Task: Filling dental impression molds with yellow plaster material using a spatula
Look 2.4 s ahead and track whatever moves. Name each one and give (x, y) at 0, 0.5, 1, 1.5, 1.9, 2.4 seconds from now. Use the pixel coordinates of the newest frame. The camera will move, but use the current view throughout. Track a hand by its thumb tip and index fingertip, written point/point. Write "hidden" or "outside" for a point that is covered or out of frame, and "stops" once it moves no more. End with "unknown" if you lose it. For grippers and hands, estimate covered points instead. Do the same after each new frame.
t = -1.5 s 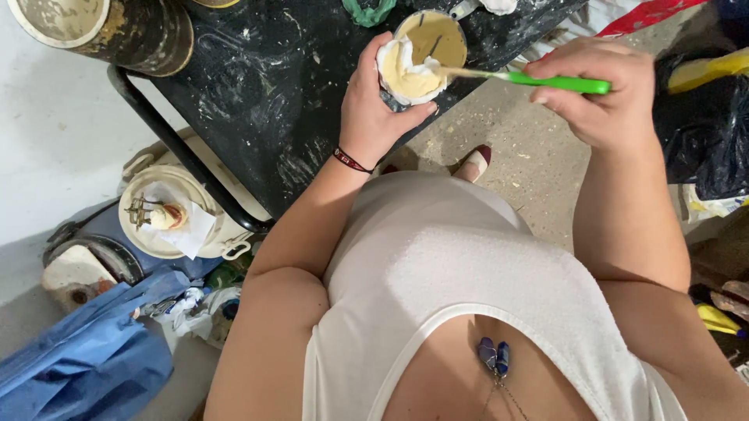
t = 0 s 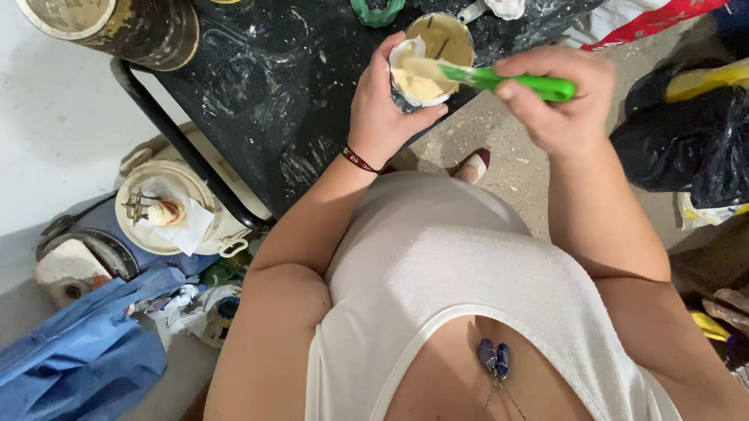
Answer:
green spatula: (491, 78) (523, 48) (476, 51) (482, 52) stops
left hand: (442, 109)/(402, 39) (436, 110)/(397, 42) (435, 108)/(396, 50) stops
right hand: (496, 83)/(501, 69) (535, 51)/(537, 41) (478, 42)/(481, 47) (485, 38)/(487, 47) stops

